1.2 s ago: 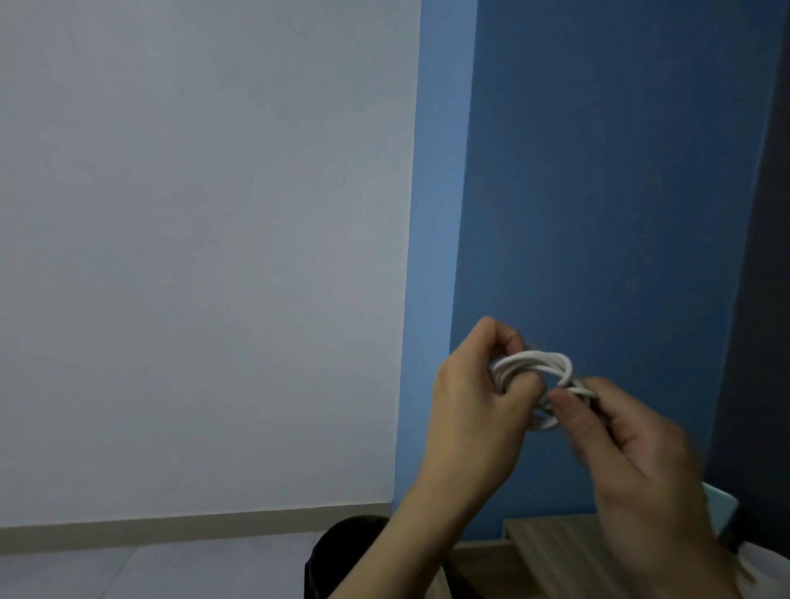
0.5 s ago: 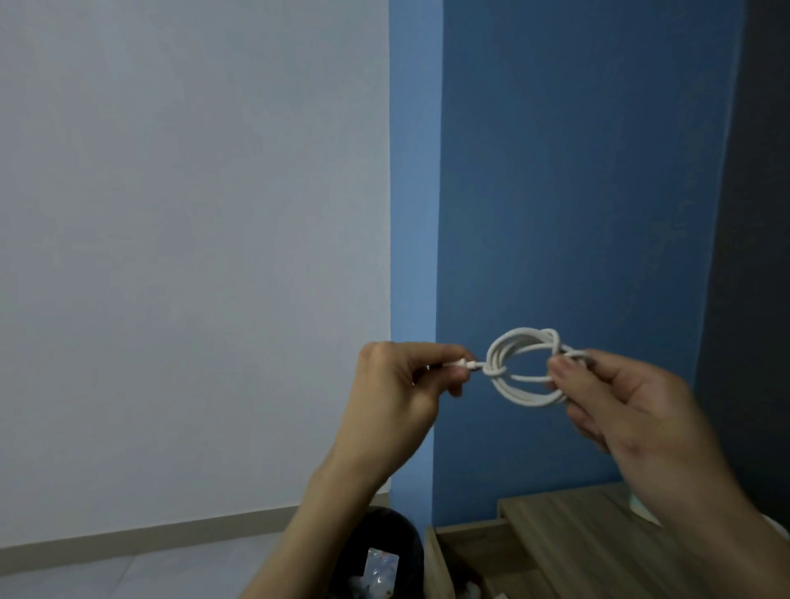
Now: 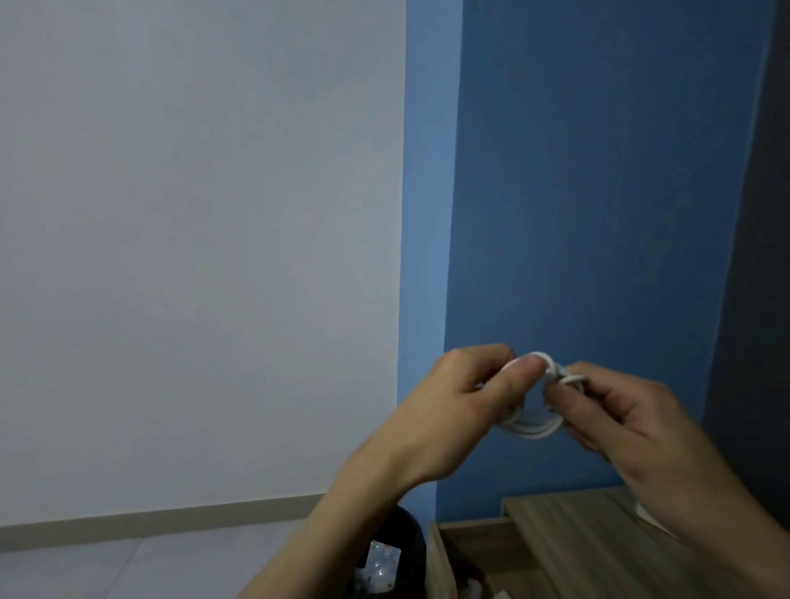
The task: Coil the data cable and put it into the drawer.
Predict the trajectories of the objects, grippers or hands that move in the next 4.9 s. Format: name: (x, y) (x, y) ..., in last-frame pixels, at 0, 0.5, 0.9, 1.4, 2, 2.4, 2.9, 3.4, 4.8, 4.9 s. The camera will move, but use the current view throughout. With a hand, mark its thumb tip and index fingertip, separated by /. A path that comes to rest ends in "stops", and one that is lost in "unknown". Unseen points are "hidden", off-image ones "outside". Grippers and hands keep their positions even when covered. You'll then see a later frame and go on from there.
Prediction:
white data cable: (535, 396) (531, 390) (530, 400) (554, 421) (573, 430) (564, 503) outside outside outside outside
left hand: (551, 361)/(526, 406) (546, 370)/(547, 379) (537, 377)/(538, 394) (565, 396)/(570, 406) (556, 414)/(550, 447) (551, 491)/(553, 500) (520, 597)/outside outside outside outside/(479, 581)
right hand: (565, 389)/(553, 413) (582, 388)/(586, 391) (589, 400)/(584, 406) (574, 434)/(553, 413) (587, 425)/(582, 430) (578, 498)/(567, 498) outside outside outside outside

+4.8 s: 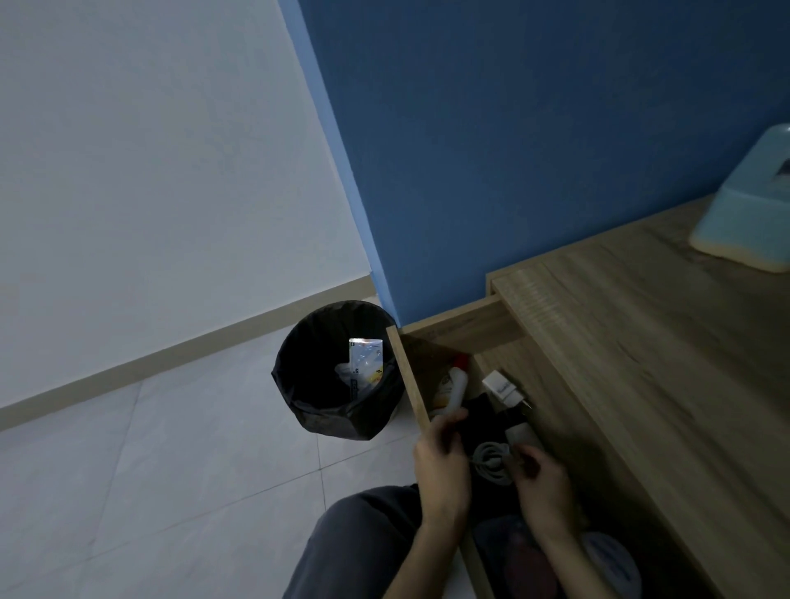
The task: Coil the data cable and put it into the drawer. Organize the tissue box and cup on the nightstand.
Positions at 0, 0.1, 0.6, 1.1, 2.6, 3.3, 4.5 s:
white data cable: (492, 463) (510, 455) (510, 455) hidden hidden hidden hidden
wooden drawer: (512, 457) (512, 457) (530, 452) (551, 419) hidden hidden hidden
light blue tissue box: (753, 201) (753, 201) (753, 201) (753, 201) outside outside outside
left hand: (457, 436)/(471, 411) (453, 432)/(453, 397) (482, 394)/(448, 369) (554, 361)/(521, 341) outside outside outside
right hand: (505, 460)/(511, 450) (516, 442)/(516, 425) (654, 400)/(634, 397) (649, 397)/(626, 401) outside outside outside

